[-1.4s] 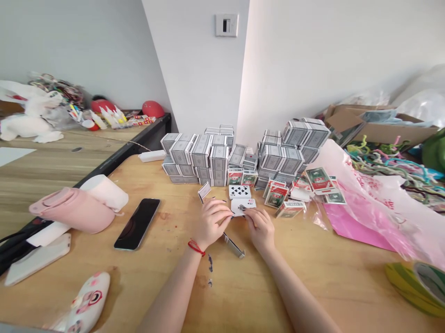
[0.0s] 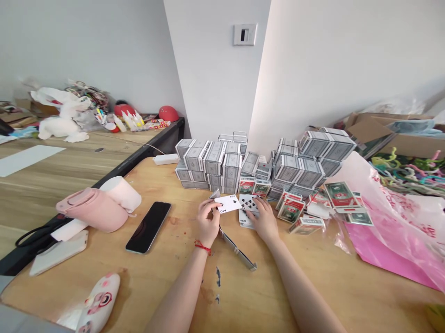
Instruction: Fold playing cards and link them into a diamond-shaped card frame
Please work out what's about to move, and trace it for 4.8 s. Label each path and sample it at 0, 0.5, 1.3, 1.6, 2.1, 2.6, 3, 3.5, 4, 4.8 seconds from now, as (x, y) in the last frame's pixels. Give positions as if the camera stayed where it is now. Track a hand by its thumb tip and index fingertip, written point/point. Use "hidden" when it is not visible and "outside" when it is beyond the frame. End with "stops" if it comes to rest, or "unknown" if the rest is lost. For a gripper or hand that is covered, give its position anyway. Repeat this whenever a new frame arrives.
two of spades playing card: (228, 203) (229, 212) (203, 189) (216, 193) (224, 199) (234, 203) (240, 209) (246, 210) (238, 213) (241, 217)
black eight playing card: (249, 203) (251, 206) (253, 207) (255, 206) (252, 204) (251, 207) (245, 212) (243, 212) (244, 210) (249, 214)
left hand: (216, 209)/(221, 207) (220, 210)/(221, 205) (203, 199)/(203, 198) (213, 201)/(212, 201) (215, 204)/(215, 204) (227, 210)/(226, 209) (231, 214)/(229, 218) (235, 216)/(233, 219) (229, 215)/(226, 221) (233, 216)/(233, 220)
right hand: (248, 210)/(252, 199) (249, 212)/(256, 201) (251, 212)/(256, 201) (253, 211)/(260, 199) (257, 209)/(259, 202) (254, 210)/(255, 210) (246, 215)/(244, 211) (251, 214)/(250, 213) (245, 216)/(244, 220) (247, 215)/(247, 221)

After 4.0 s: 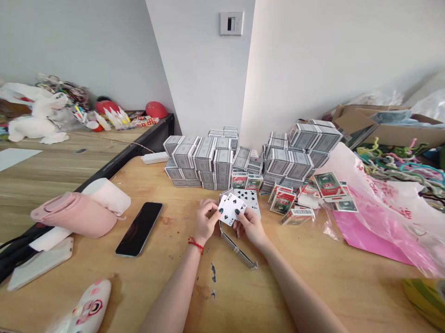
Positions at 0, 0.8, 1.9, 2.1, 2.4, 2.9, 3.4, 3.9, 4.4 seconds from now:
black eight playing card: (237, 205) (242, 209) (244, 209) (245, 209) (244, 209) (244, 209) (244, 209) (246, 208) (248, 208)
left hand: (222, 212)/(219, 218) (226, 212)/(226, 217) (227, 212)/(227, 218) (226, 212)/(226, 219) (225, 211)/(226, 218) (226, 211)/(226, 218) (227, 211)/(227, 218) (224, 209)/(226, 219) (230, 212)/(235, 214)
right hand: (238, 211)/(237, 215) (240, 211)/(240, 217) (242, 212)/(240, 215) (242, 212)/(240, 215) (239, 210)/(237, 211) (238, 210)/(236, 209) (239, 210)/(237, 211) (240, 209)/(241, 213) (243, 210)/(245, 218)

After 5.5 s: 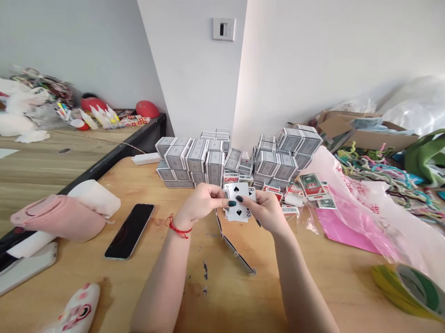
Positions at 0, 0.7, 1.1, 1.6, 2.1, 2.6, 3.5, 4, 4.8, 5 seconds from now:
two of spades playing card: (237, 201) (241, 202) (242, 201) (241, 201) (242, 201) (244, 198) (248, 208) (242, 197) (242, 193) (242, 192)
left hand: (233, 204)/(227, 208) (236, 198)/(236, 202) (240, 194)/(233, 203) (236, 190)/(231, 205) (238, 190)/(229, 206) (240, 194)/(233, 207) (249, 206)/(247, 209) (238, 195)/(234, 212) (239, 197)/(238, 205) (239, 196)/(236, 207)
right hand: (240, 199)/(240, 206) (245, 197)/(251, 208) (246, 197)/(248, 208) (243, 197)/(249, 211) (250, 201)/(249, 208) (254, 205)/(248, 208) (256, 196)/(251, 193) (251, 199)/(242, 193) (250, 200)/(247, 194) (251, 198)/(248, 199)

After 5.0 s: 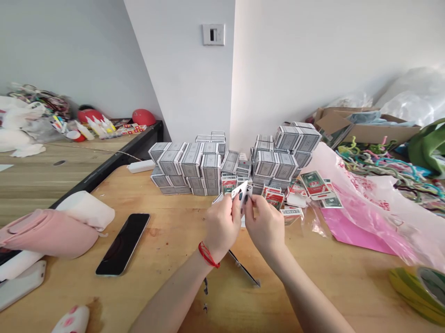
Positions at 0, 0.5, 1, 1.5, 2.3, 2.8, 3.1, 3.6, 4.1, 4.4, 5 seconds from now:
two of spades playing card: (240, 195) (238, 204) (238, 207) (229, 207) (241, 197) (242, 196) (242, 195) (242, 195) (244, 197) (246, 199) (242, 198)
black eight playing card: (249, 191) (252, 200) (249, 198) hidden hidden hidden hidden hidden hidden hidden hidden
left hand: (236, 200)/(235, 211) (232, 192)/(224, 211) (236, 198)/(231, 215) (245, 198)/(247, 194) (231, 191)/(233, 182) (231, 193)/(231, 180) stops
right hand: (250, 201)/(247, 203) (253, 199)/(240, 211) (240, 205)/(241, 221) (234, 211)/(234, 224) (247, 197)/(244, 209) (256, 194)/(255, 177) (255, 196)/(254, 177) (255, 195)/(255, 177) (256, 196)/(255, 178) (258, 194)/(254, 179) (253, 197)/(253, 178)

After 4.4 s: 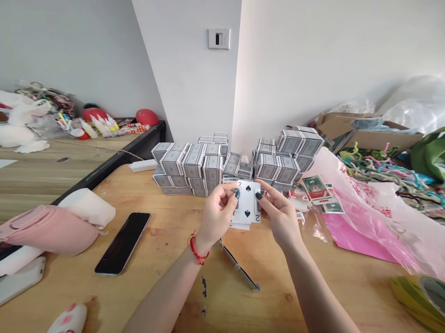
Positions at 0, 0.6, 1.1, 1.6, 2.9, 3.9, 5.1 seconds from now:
two of spades playing card: (248, 202) (243, 201) (247, 201) (245, 204) (243, 203) (246, 210) (242, 220)
left hand: (237, 196)/(238, 187) (234, 196)/(236, 184) (237, 197)/(237, 186) (237, 193)/(242, 192) (233, 196)/(236, 183) (235, 199)/(237, 197) (233, 201)/(240, 202)
right hand: (260, 196)/(256, 181) (255, 200)/(255, 180) (256, 196)/(250, 187) (256, 197)/(250, 185) (254, 199)/(249, 183) (256, 200)/(250, 193) (260, 196)/(256, 204)

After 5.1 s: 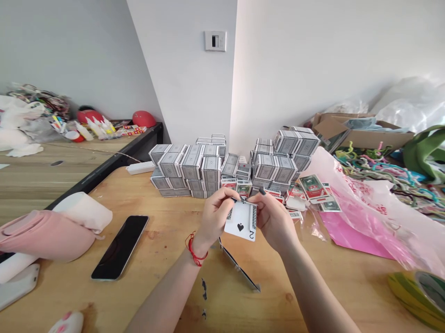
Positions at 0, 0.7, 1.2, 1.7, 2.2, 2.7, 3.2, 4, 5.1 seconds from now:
two of spades playing card: (241, 220) (235, 218) (237, 213) (239, 211) (243, 197) (240, 201) (239, 206) (243, 200) (239, 208)
left hand: (232, 202)/(239, 203) (235, 201)/(241, 190) (244, 199)/(245, 202) (242, 199)/(244, 207) (243, 200)/(236, 191) (241, 202)/(234, 200) (235, 196)/(234, 196) (235, 194)/(243, 197) (228, 202)/(233, 197)
right hand: (259, 197)/(254, 204) (246, 204)/(235, 210) (243, 205)/(236, 212) (244, 209)/(235, 214) (254, 197)/(244, 194) (257, 198)/(249, 191) (250, 202)/(247, 197) (252, 196)/(252, 196) (247, 203)/(245, 201)

